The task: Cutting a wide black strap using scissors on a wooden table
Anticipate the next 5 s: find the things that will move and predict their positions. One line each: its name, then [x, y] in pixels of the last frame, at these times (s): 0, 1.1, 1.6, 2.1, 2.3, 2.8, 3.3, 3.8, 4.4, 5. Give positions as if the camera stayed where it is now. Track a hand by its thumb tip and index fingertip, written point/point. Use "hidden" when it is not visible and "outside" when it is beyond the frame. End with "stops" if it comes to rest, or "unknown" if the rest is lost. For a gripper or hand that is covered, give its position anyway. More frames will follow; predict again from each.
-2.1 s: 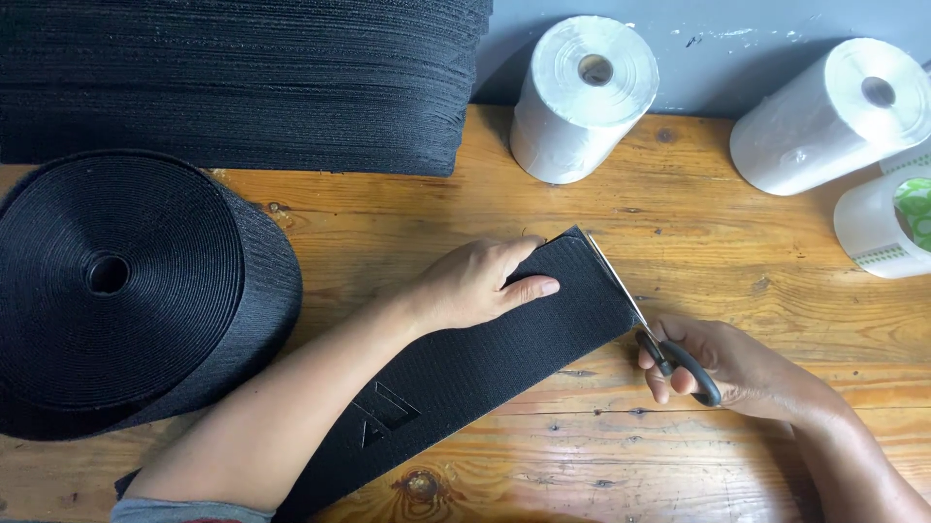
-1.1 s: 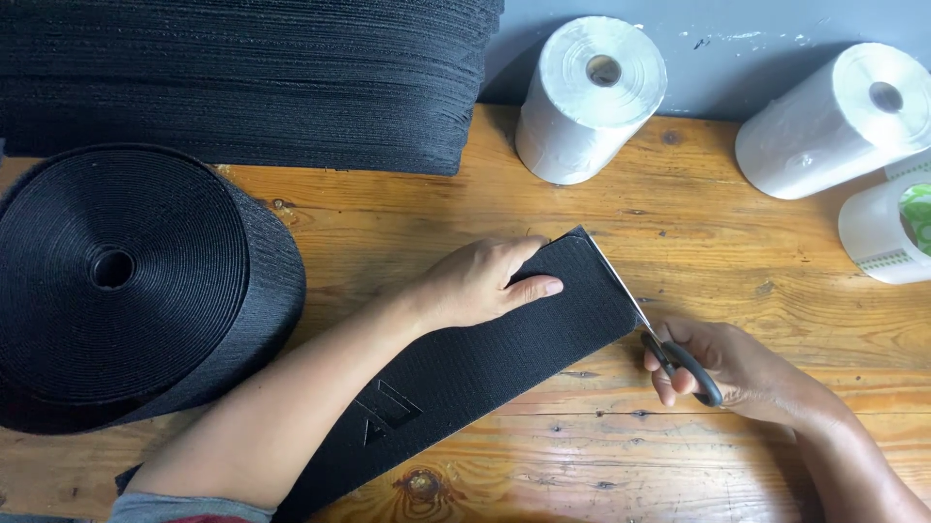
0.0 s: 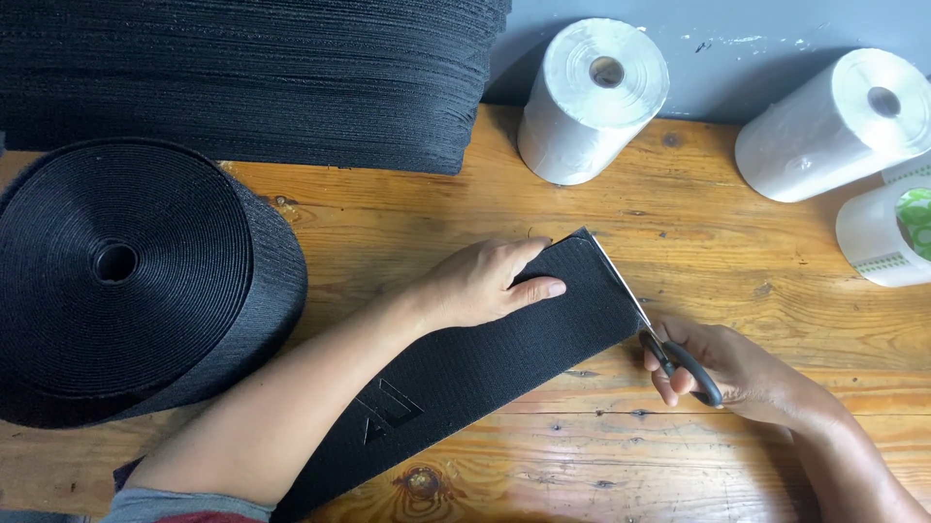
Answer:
left hand: [560, 287]/[551, 263] [563, 292]/[548, 270] [563, 292]/[539, 276] [565, 297]/[555, 264] [564, 296]/[557, 262] [567, 290]/[540, 281] [567, 292]/[564, 269] [566, 292]/[562, 267] [566, 294]/[552, 275] [567, 295]/[554, 276]
right hand: [669, 372]/[655, 372] [677, 376]/[652, 375] [658, 376]/[652, 375] [686, 382]/[648, 374] [683, 380]/[651, 375] [662, 385]/[650, 375] [690, 380]/[640, 371] [681, 381]/[646, 373] stops

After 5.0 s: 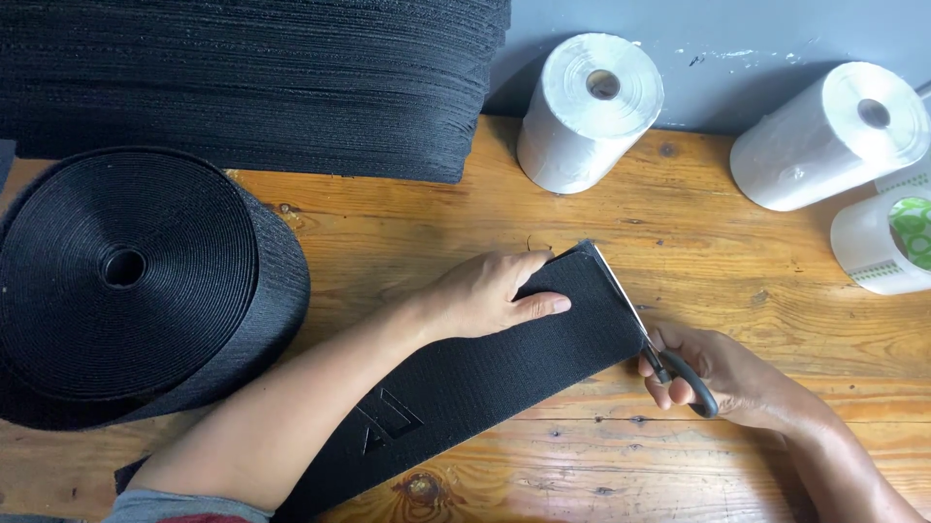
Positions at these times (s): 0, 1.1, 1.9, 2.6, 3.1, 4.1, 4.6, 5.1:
right hand: [675, 388]/[647, 378] [680, 386]/[645, 381] [686, 393]/[643, 383] [685, 382]/[645, 386] [689, 390]/[647, 387] [690, 393]/[643, 397] [679, 395]/[645, 384] [674, 392]/[646, 381]

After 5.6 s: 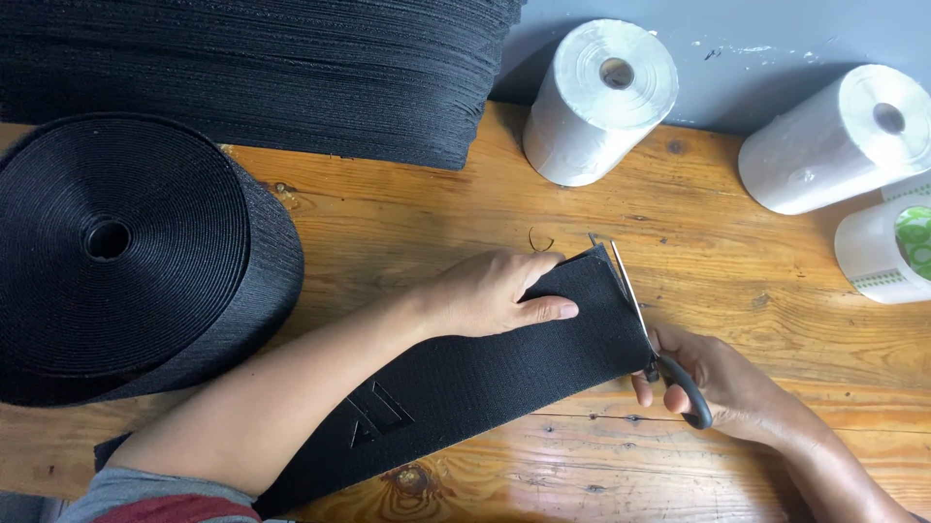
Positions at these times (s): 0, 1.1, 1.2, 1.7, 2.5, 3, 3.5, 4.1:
right hand: [683, 397]/[647, 395] [682, 400]/[649, 393] [680, 398]/[652, 395] [647, 396]/[653, 391] [674, 395]/[652, 391] [664, 388]/[655, 389] [676, 396]/[645, 390] [669, 389]/[652, 388]

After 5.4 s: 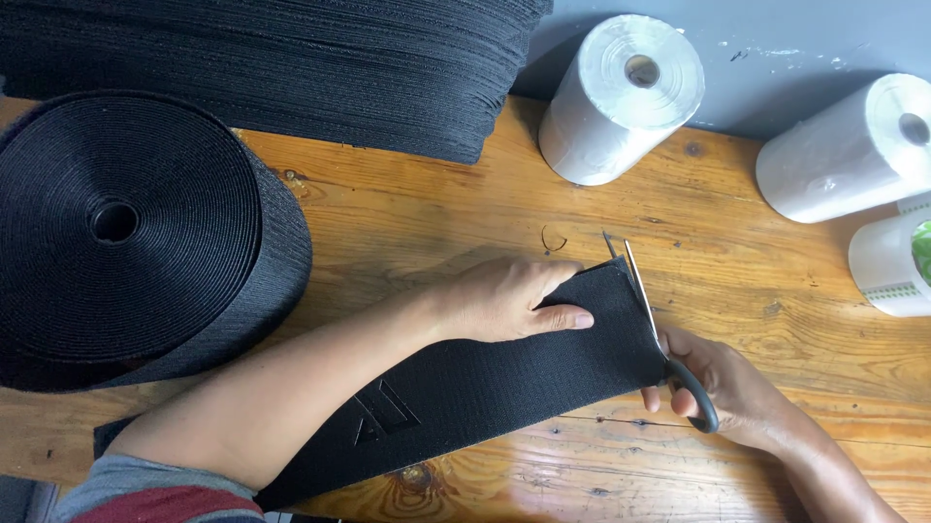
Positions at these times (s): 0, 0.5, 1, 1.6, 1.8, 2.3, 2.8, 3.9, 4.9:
left hand: [588, 320]/[572, 296] [589, 323]/[558, 302] [586, 322]/[557, 303] [589, 325]/[555, 305] stops
right hand: [688, 403]/[658, 398] [692, 403]/[658, 397] [679, 400]/[660, 397] [691, 403]/[654, 396] [690, 402]/[655, 399] [689, 400]/[658, 402] [688, 406]/[620, 364] [687, 403]/[626, 371] [685, 403]/[635, 377]

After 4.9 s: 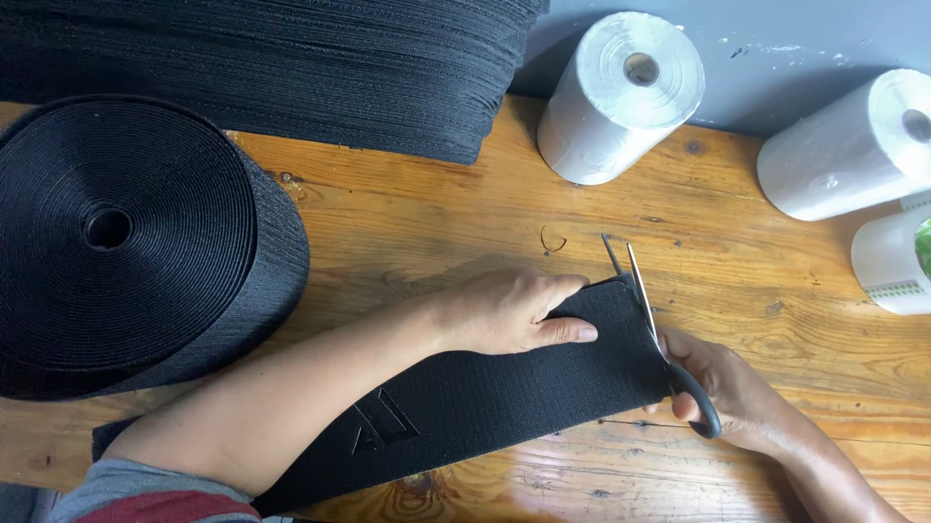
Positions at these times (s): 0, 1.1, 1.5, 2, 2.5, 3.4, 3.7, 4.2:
right hand: [687, 405]/[637, 378] [686, 404]/[624, 367] [690, 403]/[618, 361] [682, 400]/[626, 368] [689, 403]/[622, 361] [685, 400]/[626, 369] [692, 402]/[625, 365] [691, 401]/[617, 357]

